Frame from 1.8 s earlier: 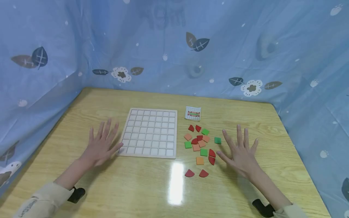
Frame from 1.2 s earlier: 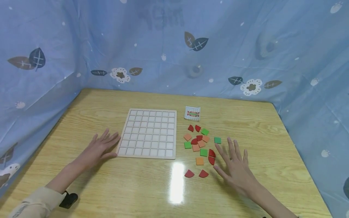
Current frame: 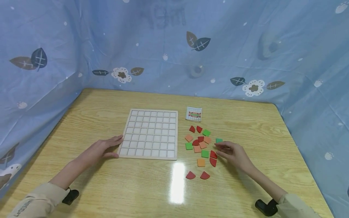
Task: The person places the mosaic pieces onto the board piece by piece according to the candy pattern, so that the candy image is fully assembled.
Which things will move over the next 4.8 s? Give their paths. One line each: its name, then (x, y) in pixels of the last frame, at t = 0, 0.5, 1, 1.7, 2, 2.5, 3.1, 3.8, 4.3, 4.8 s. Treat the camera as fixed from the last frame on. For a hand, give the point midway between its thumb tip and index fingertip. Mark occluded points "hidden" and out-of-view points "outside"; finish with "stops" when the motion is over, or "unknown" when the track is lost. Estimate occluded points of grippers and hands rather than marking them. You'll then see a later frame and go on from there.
red quarter-circle tile: (199, 129) (199, 129) (199, 129) (200, 130) (199, 130) (199, 128) (196, 127) (180, 125) (175, 125) (175, 127)
right hand: (217, 150) (207, 132) (201, 127) (201, 130) (200, 131) (200, 130) (198, 128) (181, 125) (175, 125) (175, 126)

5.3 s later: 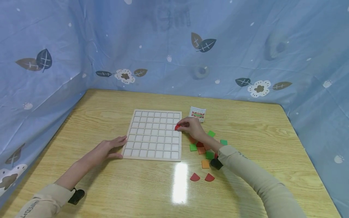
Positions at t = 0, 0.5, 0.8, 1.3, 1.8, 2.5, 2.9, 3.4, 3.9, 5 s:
right hand: (178, 127) (177, 127) (177, 127) (178, 127) (179, 127) (188, 123) (207, 129) (230, 139) (249, 161) (245, 165)

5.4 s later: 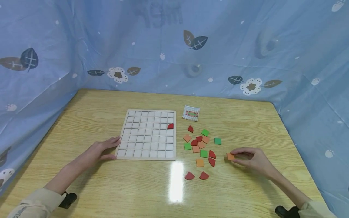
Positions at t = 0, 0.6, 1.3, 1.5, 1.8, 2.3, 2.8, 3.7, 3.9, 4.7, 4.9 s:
orange square tile: (231, 156) (219, 150) (205, 141) (200, 140) (194, 139) (181, 136) (175, 133) (172, 132) stops
right hand: (235, 158) (222, 153) (207, 144) (202, 143) (196, 140) (183, 136) (176, 134) (173, 132) (174, 133) (174, 131) (176, 130)

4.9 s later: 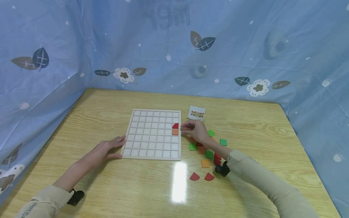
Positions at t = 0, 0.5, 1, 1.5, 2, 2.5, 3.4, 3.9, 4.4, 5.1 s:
red quarter-circle tile: (218, 162) (218, 162) (218, 162) (218, 162) (217, 163) (217, 164) (192, 155) (181, 143) (176, 138) (175, 138)
right hand: (181, 131) (199, 137) (218, 147) (221, 164) (218, 166) (219, 166) (194, 156) (183, 145) (177, 140) (176, 140)

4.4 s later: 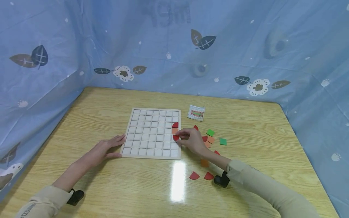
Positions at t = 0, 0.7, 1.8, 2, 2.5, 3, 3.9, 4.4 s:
right hand: (177, 139) (176, 139) (197, 138) (206, 138) (223, 140) (220, 151) (218, 157) (218, 156)

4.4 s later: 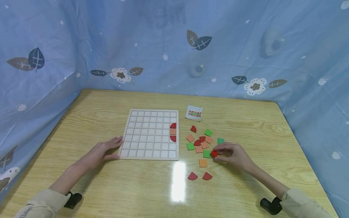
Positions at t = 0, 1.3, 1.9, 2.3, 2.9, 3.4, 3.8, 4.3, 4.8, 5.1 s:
red quarter-circle tile: (214, 154) (190, 144) (178, 140) (170, 139) (167, 138) stops
right hand: (216, 156) (190, 145) (177, 141) (169, 141) (165, 139) (164, 138) (165, 137) (165, 138) (169, 135) (188, 139)

